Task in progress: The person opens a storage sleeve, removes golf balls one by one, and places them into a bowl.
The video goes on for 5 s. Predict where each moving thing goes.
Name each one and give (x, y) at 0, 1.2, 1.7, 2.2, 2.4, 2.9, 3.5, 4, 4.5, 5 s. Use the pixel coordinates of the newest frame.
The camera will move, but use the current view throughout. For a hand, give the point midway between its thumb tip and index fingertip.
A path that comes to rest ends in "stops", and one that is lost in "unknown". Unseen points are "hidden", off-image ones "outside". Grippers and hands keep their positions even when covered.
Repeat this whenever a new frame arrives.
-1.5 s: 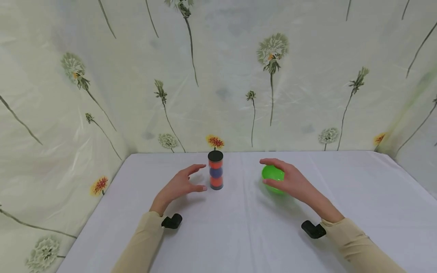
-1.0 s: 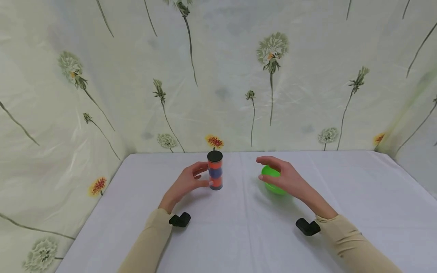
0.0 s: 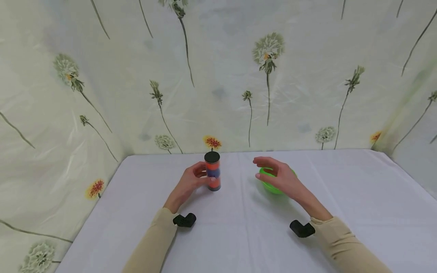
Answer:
clear plastic golf ball sleeve: (213, 173) (214, 176) (216, 176) (219, 177) (221, 177) (223, 179) (225, 179) stops
black round sleeve cap: (212, 157) (217, 159) (223, 161) (231, 166) (234, 167) (239, 170) (244, 174) (246, 175) (247, 177) (249, 178)
orange golf ball: (212, 165) (215, 168) (219, 169) (226, 171) (228, 172) (233, 174) (236, 176) (238, 177) (240, 179) (241, 179)
blue golf ball: (213, 174) (213, 176) (215, 176) (219, 177) (220, 177) (222, 178) (225, 180) stops
left hand: (223, 170) (224, 173) (226, 173) (230, 175) (231, 176) (234, 178) (237, 180) stops
right hand: (262, 167) (260, 166) (257, 168) (256, 169) (256, 169) (253, 170) (252, 173) (252, 175) stops

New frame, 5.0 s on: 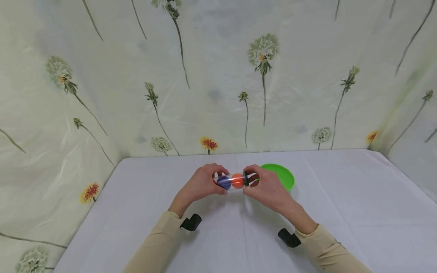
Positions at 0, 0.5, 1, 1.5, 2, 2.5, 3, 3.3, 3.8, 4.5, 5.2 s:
clear plastic golf ball sleeve: (225, 182) (225, 181) (225, 182) (224, 183) (224, 183) (223, 183) (223, 183) (220, 181) (216, 176) (210, 176) (206, 177)
black round sleeve cap: (246, 179) (245, 178) (245, 178) (244, 179) (244, 179) (244, 179) (243, 179) (247, 176) (245, 173) (238, 175) (229, 171)
orange golf ball: (238, 180) (238, 180) (238, 181) (237, 182) (236, 181) (236, 182) (235, 182) (232, 178) (222, 169) (213, 166) (209, 168)
blue golf ball: (224, 182) (224, 182) (224, 182) (223, 183) (222, 183) (222, 183) (221, 183) (219, 181) (216, 177) (209, 175) (205, 178)
orange golf ball: (214, 181) (214, 181) (214, 181) (213, 182) (212, 181) (212, 182) (211, 182) (209, 183) (207, 183) (206, 186) (203, 188)
left hand: (236, 183) (236, 182) (235, 182) (235, 184) (234, 183) (234, 183) (232, 183) (231, 182) (226, 175) (219, 173) (216, 174)
right hand: (251, 178) (251, 177) (252, 178) (250, 178) (249, 178) (250, 179) (250, 178) (254, 174) (252, 170) (244, 173) (236, 169)

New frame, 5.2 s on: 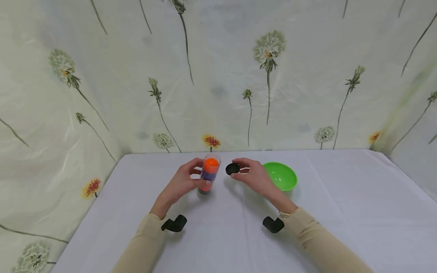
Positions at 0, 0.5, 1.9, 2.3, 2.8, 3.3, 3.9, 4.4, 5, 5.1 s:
black round sleeve cap: (233, 169) (228, 170) stops
orange golf ball: (212, 165) (209, 165) (210, 165) (207, 165) (207, 163) (210, 164) (217, 169) (220, 173) stops
right hand: (239, 167) (235, 167) (233, 171) (232, 167) (234, 164) (234, 169) (234, 176) stops

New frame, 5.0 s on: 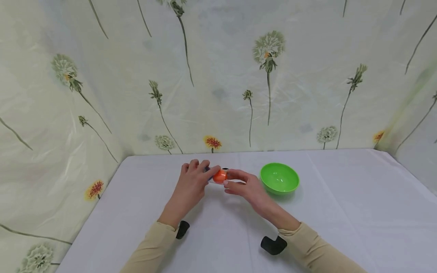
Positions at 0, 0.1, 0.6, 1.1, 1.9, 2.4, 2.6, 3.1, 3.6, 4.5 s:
orange golf ball: (220, 176) (220, 176) (222, 178) (232, 178) (234, 179) (234, 180) (236, 179) (247, 175) (259, 168) (278, 169)
blue golf ball: (207, 171) (207, 171) (209, 172) (218, 175) (207, 170) (205, 169) (205, 169) (203, 169) stops
orange golf ball: hidden hidden (190, 166) (200, 167) hidden hidden hidden hidden hidden hidden
right hand: (233, 175) (233, 175) (234, 176) (235, 175) (238, 174) (238, 176) (241, 176) (251, 172) (264, 166) (283, 167)

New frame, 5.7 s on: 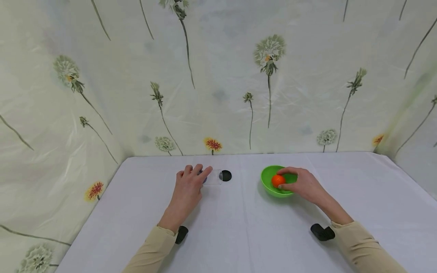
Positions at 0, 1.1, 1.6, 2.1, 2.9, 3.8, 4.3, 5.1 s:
blue golf ball: hidden (205, 174) (206, 172) (207, 172) (218, 177) (231, 178) (242, 171) (267, 162)
right hand: (284, 178) (259, 165) (239, 172) (235, 173) (234, 176) (237, 175) (250, 168) (272, 160)

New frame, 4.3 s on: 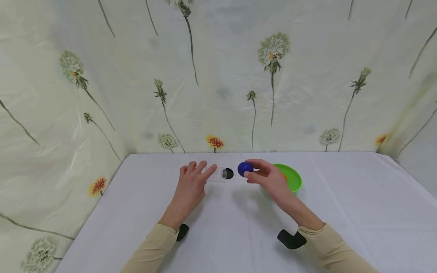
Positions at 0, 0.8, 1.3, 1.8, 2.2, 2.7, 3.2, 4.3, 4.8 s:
blue golf ball: (245, 169) (270, 160) (272, 167) (274, 172) (273, 174) (273, 180) stops
right hand: (252, 166) (275, 158) (278, 165) (279, 171) (278, 173) (279, 172) (272, 168) (239, 175) (234, 176)

